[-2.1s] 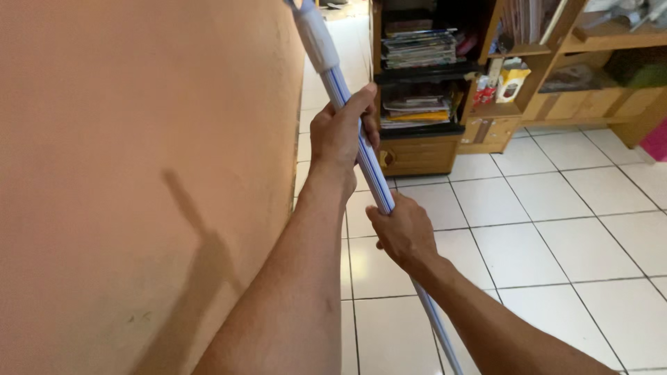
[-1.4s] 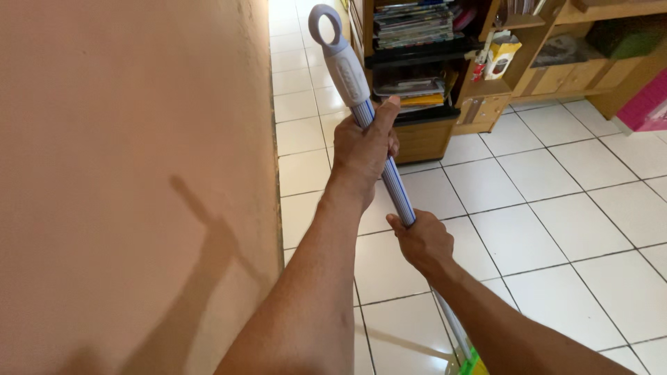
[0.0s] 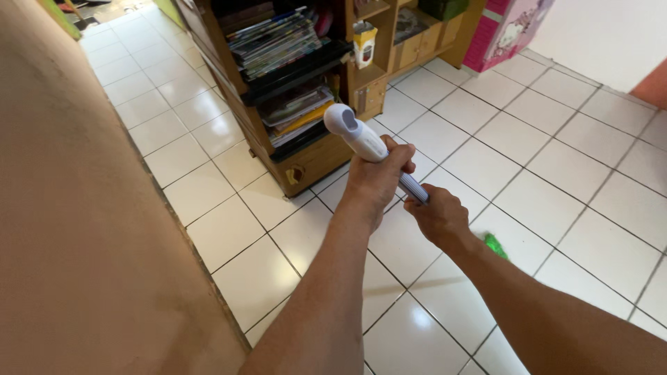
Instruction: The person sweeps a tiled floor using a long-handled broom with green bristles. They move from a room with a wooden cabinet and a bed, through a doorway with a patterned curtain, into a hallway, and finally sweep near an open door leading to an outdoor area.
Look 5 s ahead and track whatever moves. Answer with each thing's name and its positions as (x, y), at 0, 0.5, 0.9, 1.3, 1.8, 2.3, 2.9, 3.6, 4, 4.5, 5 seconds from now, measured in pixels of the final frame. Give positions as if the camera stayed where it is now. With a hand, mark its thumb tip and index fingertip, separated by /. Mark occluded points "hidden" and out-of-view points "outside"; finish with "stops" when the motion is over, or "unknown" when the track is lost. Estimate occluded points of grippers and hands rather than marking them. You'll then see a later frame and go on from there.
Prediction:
long-handled broom with green bristles: (423, 198) (298, 162) (268, 136) (278, 169) (200, 141) (268, 176) (224, 168) (192, 179) (253, 237) (167, 164) (191, 184)
left hand: (412, 147)/(401, 163) (265, 73)/(270, 98) (228, 52)/(239, 77) (250, 117)/(255, 128) (118, 2)/(146, 37) (159, 75)/(196, 121) (159, 58)/(174, 89) (92, 65)/(100, 112) (210, 159)/(198, 184) (111, 46)/(119, 68) (142, 69)/(145, 110)
right hand: (407, 204)/(414, 208) (288, 161)/(304, 161) (262, 130)/(275, 123) (274, 173)/(286, 167) (185, 150)/(208, 155) (258, 191)/(285, 190) (211, 177)/(232, 192) (195, 202)/(225, 186) (244, 254)/(272, 257) (146, 167)/(181, 186) (174, 204)/(221, 206)

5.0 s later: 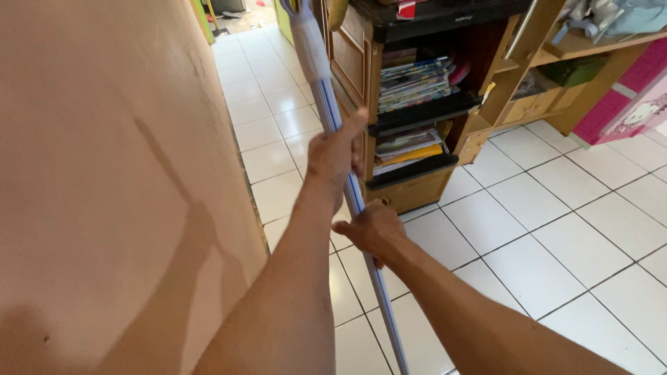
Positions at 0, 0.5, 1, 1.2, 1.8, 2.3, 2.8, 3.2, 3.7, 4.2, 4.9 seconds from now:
long-handled broom with green bristles: (359, 214) (339, 168) (341, 136) (340, 184) (339, 154) (332, 93) (318, 114) (298, 88) (275, 41) (281, 79) (268, 25)
left hand: (368, 112)/(352, 145) (355, 83)/(344, 106) (352, 33)/(350, 55) (344, 104)/(342, 117) (350, 76)/(348, 88) (345, 11)/(342, 32) (312, 46)/(311, 58) (297, 22)/(298, 35) outside (287, 24)/(285, 30) outside
right hand: (329, 224)/(363, 235) (319, 169)/(329, 184) (321, 159)/(329, 157) (333, 202)/(331, 194) (323, 162)/(327, 161) (306, 101)/(308, 102) (304, 124)/(318, 137) (288, 97)/(295, 110) (261, 45)/(273, 61) (269, 87)/(280, 103) (257, 31)/(269, 49)

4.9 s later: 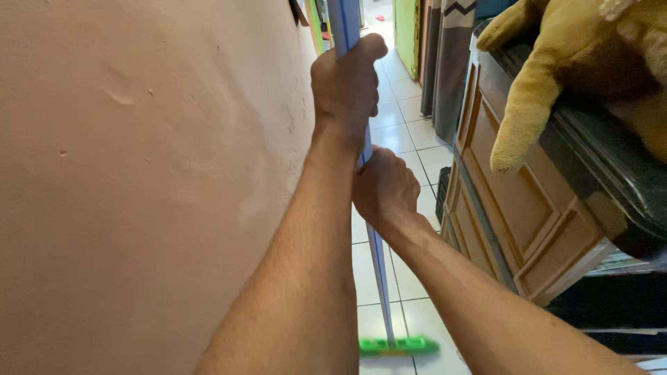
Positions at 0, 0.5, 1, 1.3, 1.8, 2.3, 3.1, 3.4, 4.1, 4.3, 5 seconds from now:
long-handled broom with green bristles: (365, 161) (372, 184) (348, 114) (354, 140) (345, 103) (341, 69) (337, 95) (341, 89) (340, 72) (337, 62) (341, 63)
left hand: (378, 49)/(366, 74) (381, 110)/(381, 118) (338, 22)/(342, 40) (350, 78)/(351, 86) (338, 43)/(338, 54) outside/(347, 0) (347, 39)/(345, 46) (355, 35)/(351, 44) (337, 20)/(338, 28) (332, 12)/(333, 23) (337, 13)/(338, 23)
right hand: (347, 161)/(363, 182) (359, 188)/(372, 202) (341, 124)/(353, 129) (348, 154)/(359, 159) (337, 111)/(347, 121) (327, 75)/(338, 83) (328, 104)/(337, 115) (329, 97)/(338, 95) (337, 89)/(343, 91) (330, 73)/(339, 80) (338, 75)/(345, 79)

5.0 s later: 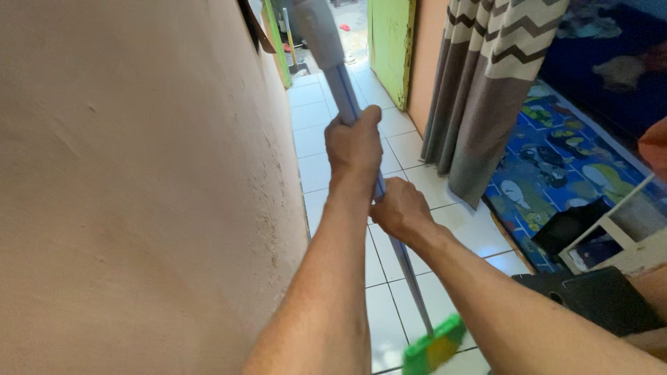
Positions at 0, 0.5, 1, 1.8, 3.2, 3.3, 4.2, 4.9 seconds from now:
long-handled broom with green bristles: (379, 193) (401, 121) (424, 121) (371, 94) (343, 89) (340, 67) (329, 81) (331, 76)
left hand: (376, 106)/(374, 121) (410, 1)/(412, 21) (393, 62)/(397, 75) outside/(379, 11) outside outside (339, 10)/(336, 21) (327, 2)/(327, 11)
right hand: (368, 204)/(380, 209) (375, 117)/(383, 119) (422, 141)/(419, 135) (352, 107)/(365, 109) (331, 108)/(340, 104) (330, 93)/(339, 96) (318, 98)/(328, 106) (330, 91)/(329, 99)

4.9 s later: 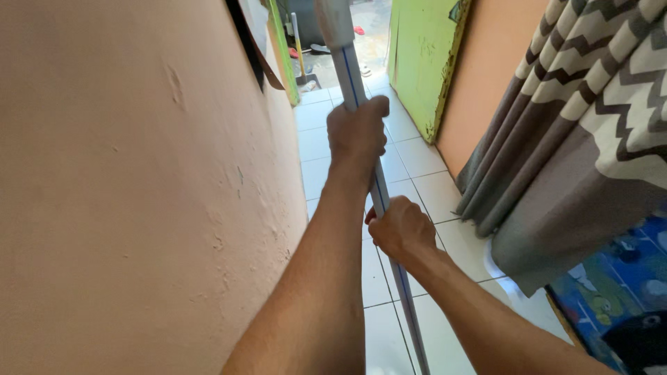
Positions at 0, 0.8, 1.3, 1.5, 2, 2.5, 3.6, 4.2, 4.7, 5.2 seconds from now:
long-handled broom with green bristles: (381, 208) (425, 144) (492, 169) (486, 140) (453, 108) (555, 102) (498, 138) (495, 200) (433, 126) (413, 118)
left hand: (385, 100)/(383, 112) (430, 20)/(427, 34) (499, 82)/(493, 100) (488, 61)/(486, 78) outside/(475, 15) outside (513, 62)/(490, 76) (494, 108)/(490, 130) (446, 26)/(441, 55) outside/(391, 22)
right hand: (375, 218)/(373, 229) (418, 149)/(419, 143) (475, 182)/(477, 183) (472, 160)/(470, 161) (423, 122)/(435, 141) (532, 121)/(526, 129) (469, 151)/(480, 166) (464, 206)/(477, 212) (410, 132)/(413, 150) (390, 135)/(413, 152)

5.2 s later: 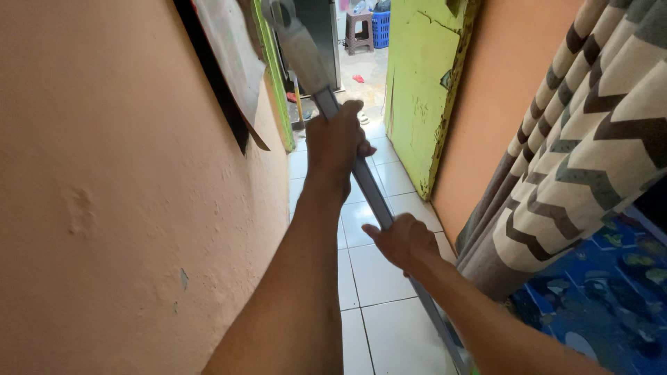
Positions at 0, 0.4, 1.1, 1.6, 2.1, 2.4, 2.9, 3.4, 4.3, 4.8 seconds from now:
long-handled broom with green bristles: (387, 223) (370, 262) (330, 213) (336, 270) (340, 207) (343, 201) (349, 273) (337, 203) (350, 189) (332, 139)
left hand: (360, 103)/(356, 127) (354, 167)/(349, 179) (357, 30)/(345, 64) (359, 155)/(350, 168) (368, 106)/(358, 125) (380, 64)/(374, 87) (372, 177)/(366, 187) (371, 102)/(360, 120) (360, 89)/(354, 107) (305, 9)/(309, 29)
right hand: (364, 231)/(392, 249) (349, 267)/(364, 278) (315, 215)/(324, 229) (314, 276)/(327, 293) (323, 208)/(328, 224) (320, 199)/(325, 221) (324, 279)/(332, 299) (317, 212)/(316, 220) (332, 196)/(333, 211) (322, 160)/(337, 167)

